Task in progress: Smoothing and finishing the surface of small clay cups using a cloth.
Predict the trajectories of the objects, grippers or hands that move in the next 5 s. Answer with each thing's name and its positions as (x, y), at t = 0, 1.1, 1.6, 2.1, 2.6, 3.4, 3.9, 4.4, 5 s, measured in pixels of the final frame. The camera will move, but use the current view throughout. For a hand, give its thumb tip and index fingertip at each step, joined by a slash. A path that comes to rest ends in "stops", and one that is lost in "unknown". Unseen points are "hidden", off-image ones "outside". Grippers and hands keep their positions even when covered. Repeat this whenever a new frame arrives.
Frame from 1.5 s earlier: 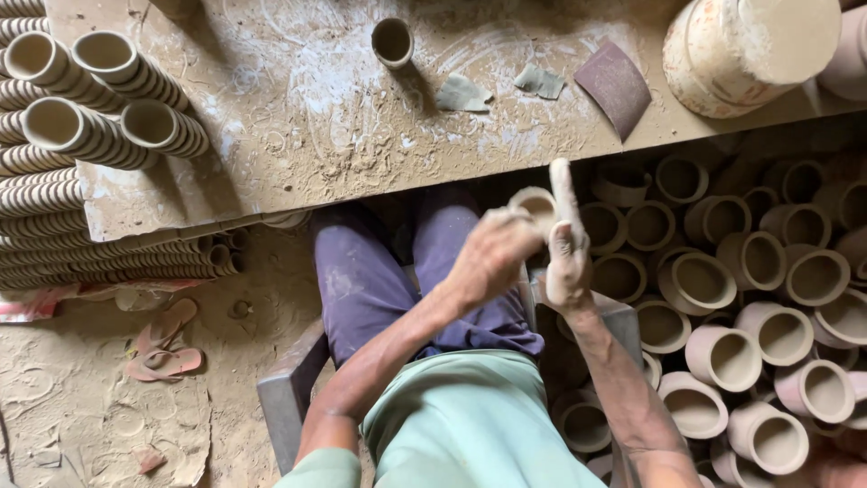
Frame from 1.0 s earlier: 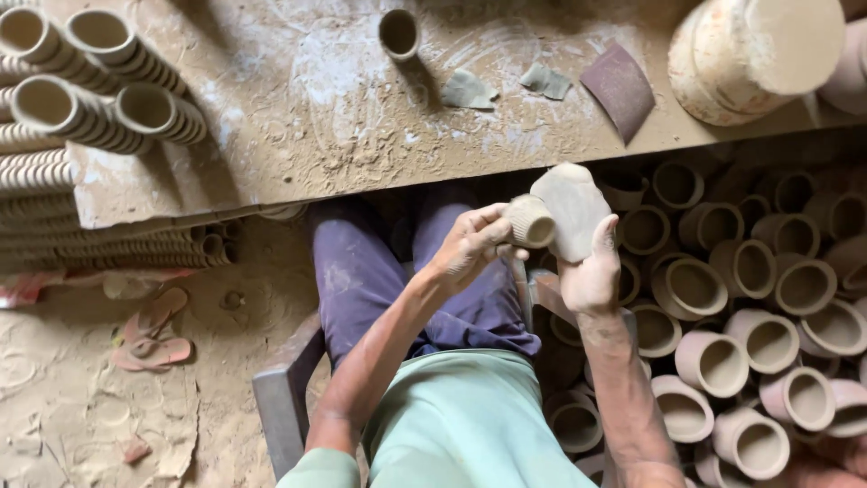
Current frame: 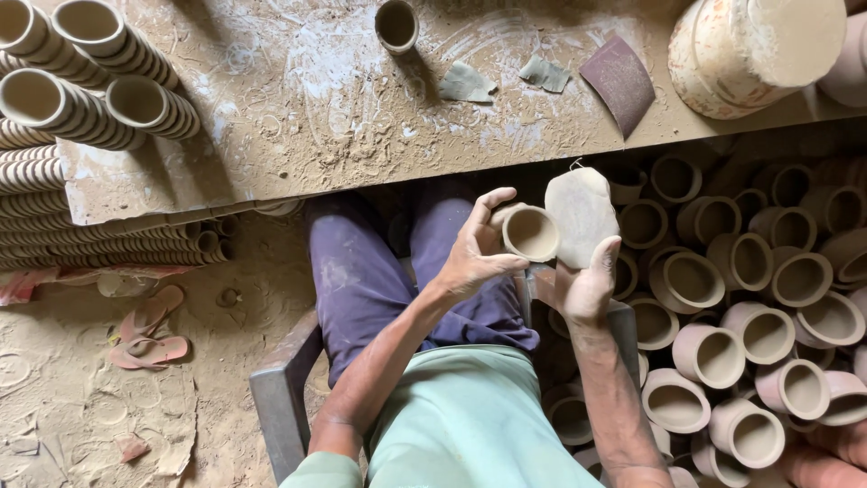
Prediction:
small ribbed clay cup: (528, 232) (544, 235) (533, 225) (521, 216) hidden hidden hidden (543, 206) (571, 261)
dusty grey smoothing cloth: (581, 216) (560, 226) (554, 238) (583, 214) (539, 239) (540, 228) (589, 196) (605, 214) (591, 213)
left hand: (528, 264)/(513, 192) (559, 239)/(541, 214) (534, 215)/(556, 229) (510, 177)/(533, 200) (533, 196)/(550, 217) (572, 215)/(574, 214) (566, 208)/(570, 207) (529, 167)/(563, 190) (594, 245)/(591, 218)
right hand: (620, 240)/(593, 205) (588, 252)/(530, 252) (523, 294)/(529, 239) (611, 226)/(583, 200) (508, 283)/(521, 233) (524, 298)/(517, 244) (627, 232)/(578, 188) (585, 267)/(619, 197) (602, 249)/(570, 237)

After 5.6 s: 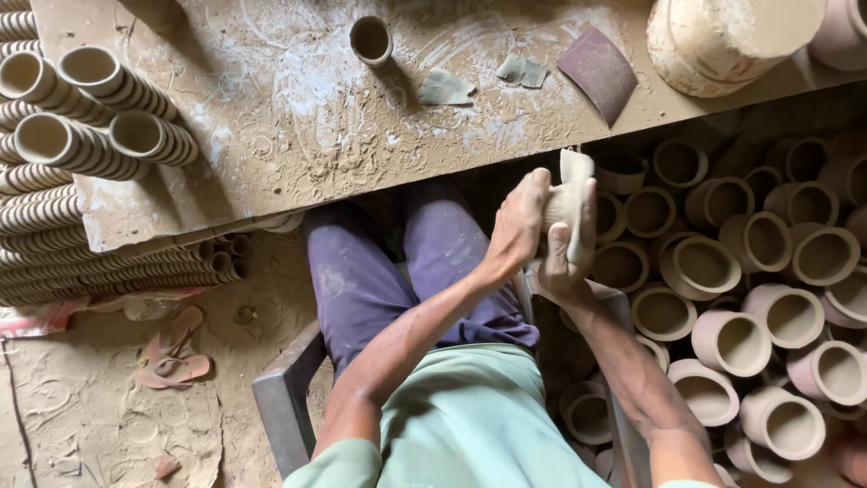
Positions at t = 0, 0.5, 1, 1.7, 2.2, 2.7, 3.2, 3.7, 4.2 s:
small ribbed clay cup: (558, 214) (557, 238) (558, 204) (566, 251) (537, 214) (531, 230) (517, 227) hidden hidden
dusty grey smoothing cloth: (578, 205) (580, 222) (585, 205) (590, 196) (613, 219) (546, 210) (538, 211) (527, 212) (589, 202)
left hand: (539, 176)/(546, 197) (538, 206)/(558, 217) (571, 218)/(563, 194) (570, 231)/(570, 207) (528, 173)/(554, 194) (536, 193)/(557, 203) (526, 188)/(544, 201) (536, 180)/(547, 190) (566, 181)/(557, 175)
right hand: (569, 224)/(596, 181) (554, 290)/(584, 198) (582, 223)/(574, 188) (626, 233)/(565, 235) (591, 241)/(624, 188) (530, 257)/(548, 181) (527, 257)/(538, 190) (518, 246)/(530, 185) (607, 214)/(593, 185)

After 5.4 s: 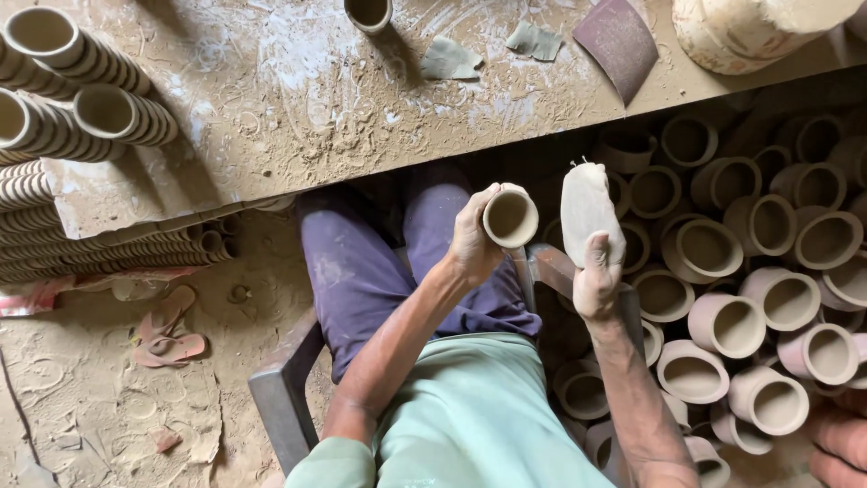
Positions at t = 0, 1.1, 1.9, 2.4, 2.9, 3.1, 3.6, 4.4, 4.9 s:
small ribbed clay cup: (509, 217) (513, 228) (520, 231) (524, 232) (540, 228) (545, 183) (491, 214) (503, 220) (502, 228)
dusty grey smoothing cloth: (588, 211) (533, 215) (527, 224) (527, 208) (560, 196) (581, 205) (606, 217) (585, 221) (525, 225)
left hand: (493, 183)/(520, 196) (510, 195)/(527, 202) (531, 204)/(547, 215) (524, 196)/(547, 202) (538, 196)/(546, 205) (546, 178)/(536, 175) (486, 178)/(509, 196) (482, 191)/(510, 198) (495, 190)/(522, 208)
right hand: (608, 232)/(590, 198) (515, 252)/(524, 189) (509, 255)/(519, 194) (510, 244)/(520, 182) (558, 220)/(560, 167) (612, 192)/(575, 162) (646, 226)/(622, 191) (603, 246)/(587, 256) (511, 284)/(524, 229)

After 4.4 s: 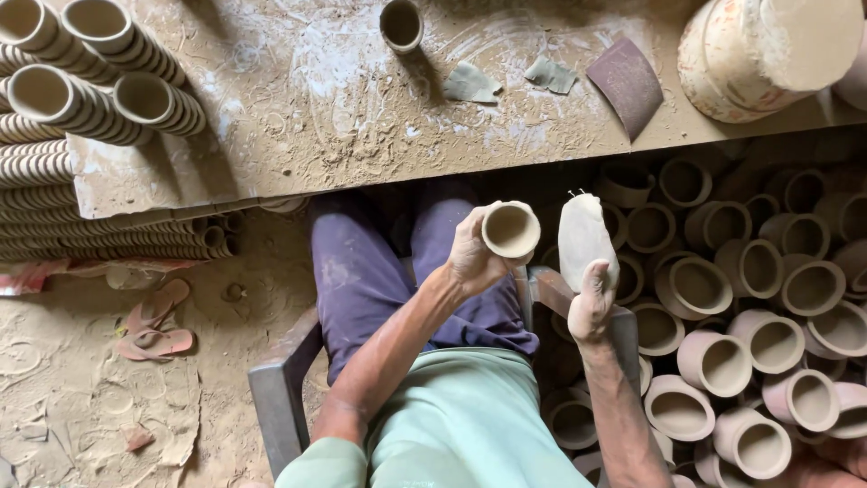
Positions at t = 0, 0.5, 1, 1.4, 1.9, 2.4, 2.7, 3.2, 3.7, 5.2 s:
small ribbed clay cup: (509, 230) (508, 239) (510, 240) (515, 243) (521, 198) (561, 220) (554, 228) (552, 232) (564, 240) (555, 242)
dusty grey smoothing cloth: (585, 240) (531, 236) (528, 231) (538, 219) (572, 211) (596, 212) (579, 217) (577, 222) (593, 237) (583, 228)
left hand: (491, 201)/(517, 210) (504, 202)/(528, 221) (504, 205)/(520, 226) (515, 209)/(530, 228) (526, 183)/(522, 187) (564, 220)/(552, 196) (566, 245)/(555, 202) (559, 262)/(546, 203) (564, 271)/(566, 218) (552, 265)/(547, 216)
right hand: (602, 265)/(585, 274) (514, 292)/(530, 239) (514, 271)/(533, 209) (517, 261)/(533, 199) (610, 215)/(574, 186) (608, 241)/(586, 201) (648, 232)/(583, 201) (600, 219)/(571, 189) (598, 228)/(584, 176) (592, 237)/(559, 197)

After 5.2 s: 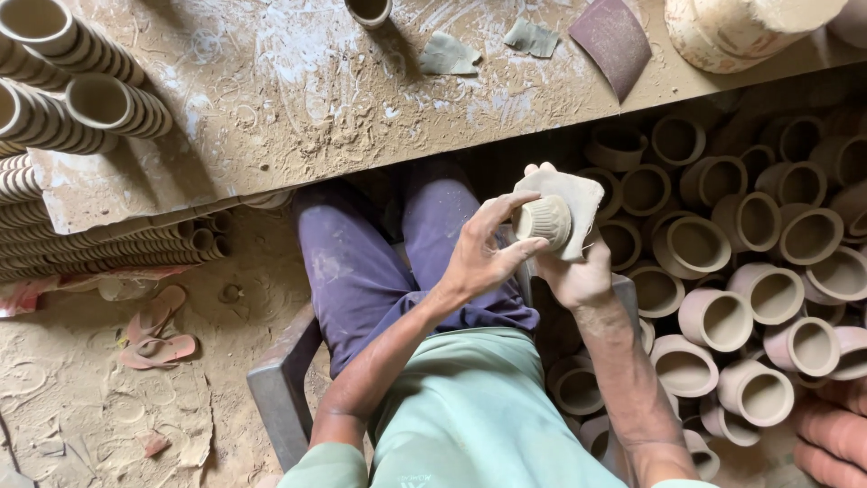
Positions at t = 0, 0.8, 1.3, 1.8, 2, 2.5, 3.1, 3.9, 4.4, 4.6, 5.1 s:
small ribbed clay cup: (545, 222) (552, 223) (566, 218) (577, 245) (589, 245) (619, 227) (623, 226) (649, 210) (646, 191) (670, 196) (671, 222)
dusty grey smoothing cloth: (573, 205) (566, 202) (594, 202) (607, 244) (617, 235) (653, 226) (652, 213) (690, 208) (671, 169) (695, 181) (698, 210)
left hand: (543, 247)/(534, 195) (558, 256)/(548, 195) (562, 250)/(555, 190) (575, 262)/(572, 219) (574, 277)/(579, 215) (596, 245)/(597, 210) (592, 249)/(623, 208) (639, 236)/(636, 184) (616, 207)/(659, 177) (598, 191)/(593, 187) (524, 184)/(524, 188)
right hand: (582, 214)/(546, 174) (584, 219)/(562, 176) (603, 212)/(586, 174) (587, 266)/(597, 209) (628, 256)/(600, 206) (655, 249)/(647, 193) (663, 236)/(635, 191) (657, 234)/(663, 169) (688, 195)/(668, 150) (714, 191)/(704, 150) (717, 222)/(706, 182)

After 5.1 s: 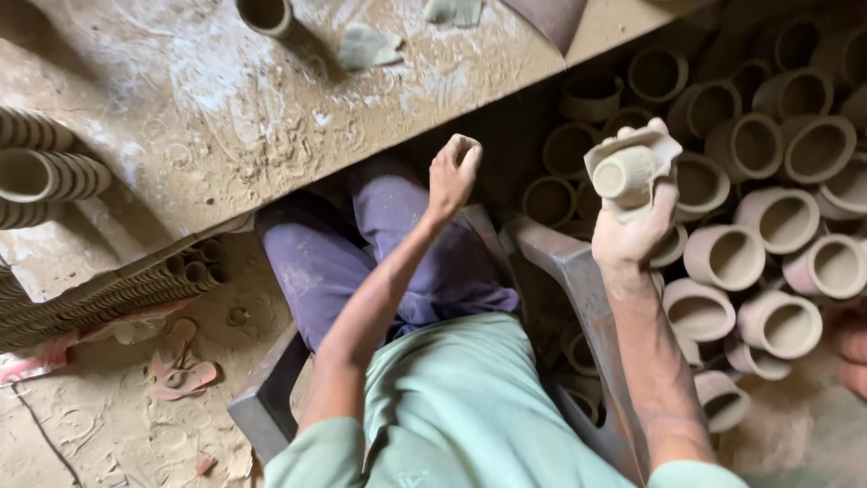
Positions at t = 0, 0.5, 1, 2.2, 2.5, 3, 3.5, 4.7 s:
small ribbed clay cup: (623, 175) (602, 185) (556, 206) (580, 197) (585, 194) (593, 192) (592, 190) (570, 145)
dusty grey smoothing cloth: (650, 157) (627, 161) (579, 194) (613, 192) (616, 182) (635, 185) (619, 173) (607, 156)
left hand: (482, 154)/(484, 159) (544, 184)/(561, 189) (551, 203)/(559, 210) (577, 209)/(582, 200) (564, 222)/(578, 161) (576, 208)/(585, 181) (562, 208)/(594, 175) (560, 182)/(570, 103)
right hand: (672, 168)/(655, 125) (652, 180)/(636, 134) (579, 221)/(573, 162) (609, 227)/(618, 144) (618, 218)/(611, 140) (632, 216)/(634, 138) (632, 203)/(616, 135) (649, 162)/(595, 108)

